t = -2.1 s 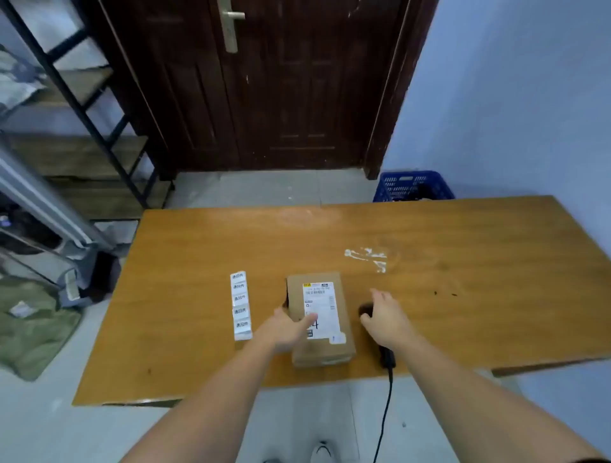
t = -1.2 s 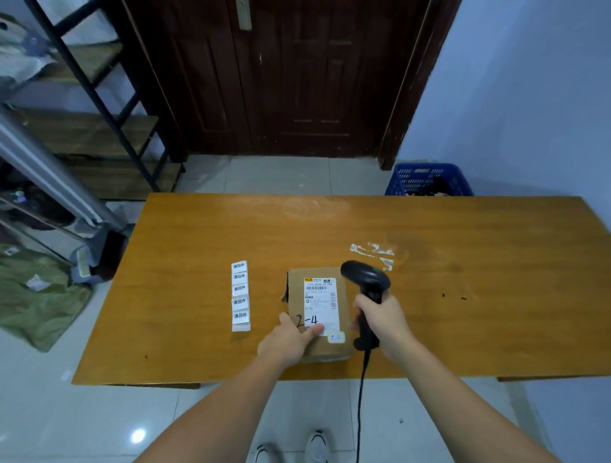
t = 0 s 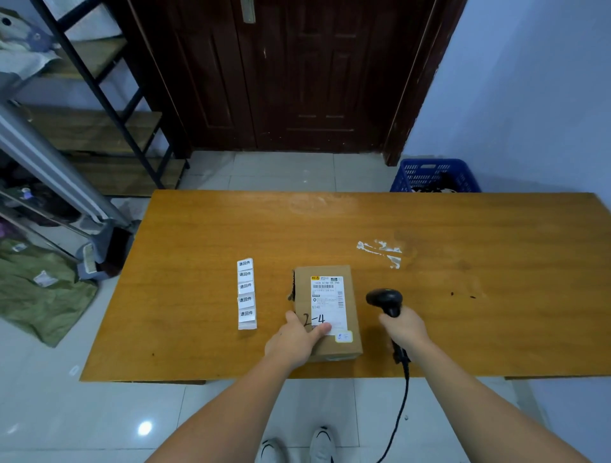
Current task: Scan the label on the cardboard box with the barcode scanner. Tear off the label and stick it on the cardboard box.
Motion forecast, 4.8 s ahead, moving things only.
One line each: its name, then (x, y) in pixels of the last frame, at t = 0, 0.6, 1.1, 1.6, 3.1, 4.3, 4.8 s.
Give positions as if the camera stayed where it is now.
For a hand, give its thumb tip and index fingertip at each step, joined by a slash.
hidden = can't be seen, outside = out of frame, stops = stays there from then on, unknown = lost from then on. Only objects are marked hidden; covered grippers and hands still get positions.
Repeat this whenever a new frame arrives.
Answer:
black barcode scanner: (391, 320) (391, 330) stops
small white sticker label: (247, 313) (247, 313) (247, 313) hidden (239, 310) (338, 273) (340, 270)
left hand: (330, 323)/(299, 321) (330, 324)/(299, 319) (313, 316)/(284, 309) (269, 324)/(242, 316) (246, 316)/(243, 292) (332, 270)/(329, 271) (333, 264)/(331, 267)
right hand: (383, 319)/(388, 324) (381, 330)/(388, 336) (373, 298)/(388, 268) (292, 325)/(295, 293) (248, 307)/(250, 306) (343, 272)/(345, 270) (344, 267)/(346, 265)

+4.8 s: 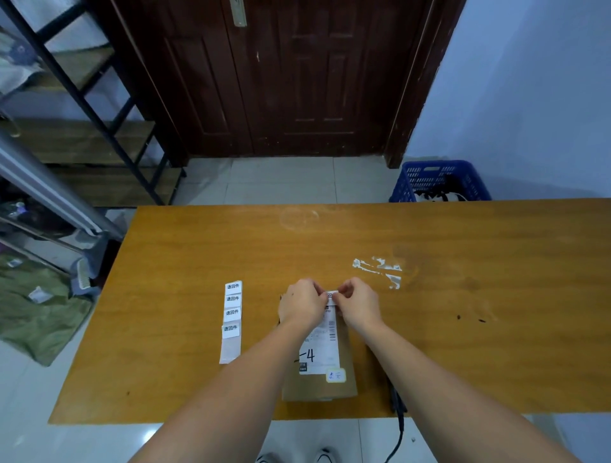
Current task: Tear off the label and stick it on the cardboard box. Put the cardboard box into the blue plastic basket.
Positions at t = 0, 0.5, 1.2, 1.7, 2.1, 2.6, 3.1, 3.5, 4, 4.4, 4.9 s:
cardboard box: (320, 347) (320, 347) (320, 347) (320, 347) (311, 350) (174, 267) hidden hidden hidden hidden hidden
small white sticker label: (331, 297) (329, 298) (330, 300) (331, 302) (328, 302) (168, 182) hidden hidden hidden hidden hidden
left hand: (324, 290)/(321, 293) (325, 290)/(320, 291) (318, 294)/(320, 294) (293, 311)/(275, 298) (312, 358)/(302, 354) (154, 277)/(163, 279) unknown
right hand: (336, 293)/(339, 291) (333, 289)/(336, 287) (339, 293)/(337, 292) (332, 326)/(353, 310) (320, 354)/(325, 348) (186, 262)/(196, 272) unknown

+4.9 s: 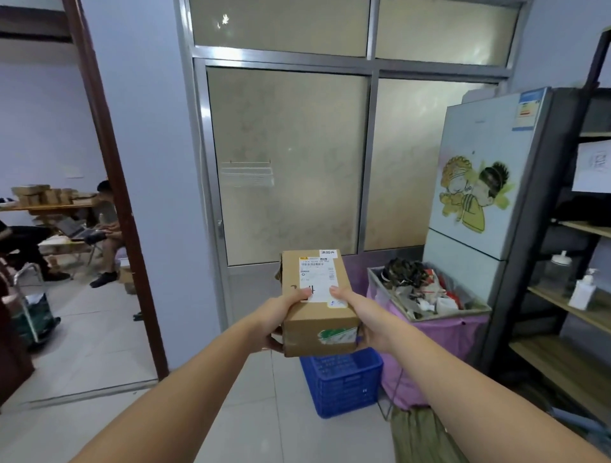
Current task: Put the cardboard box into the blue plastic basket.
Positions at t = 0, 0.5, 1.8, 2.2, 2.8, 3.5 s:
cardboard box: (318, 301) (312, 251) (317, 225) (324, 233) (330, 298) (330, 342)
small white sticker label: (328, 254) (317, 220) (322, 211) (333, 222) (342, 296) (341, 341)
left hand: (311, 290)/(308, 307) (307, 243)/(306, 256) (313, 219)/(315, 230) (321, 228)/(322, 236) (325, 295)/(327, 298) (327, 338)/(325, 338)
right hand: (328, 290)/(327, 306) (316, 244)/(318, 257) (320, 222)/(320, 230) (328, 232)/(329, 236) (329, 300)/(335, 306) (329, 347)/(331, 351)

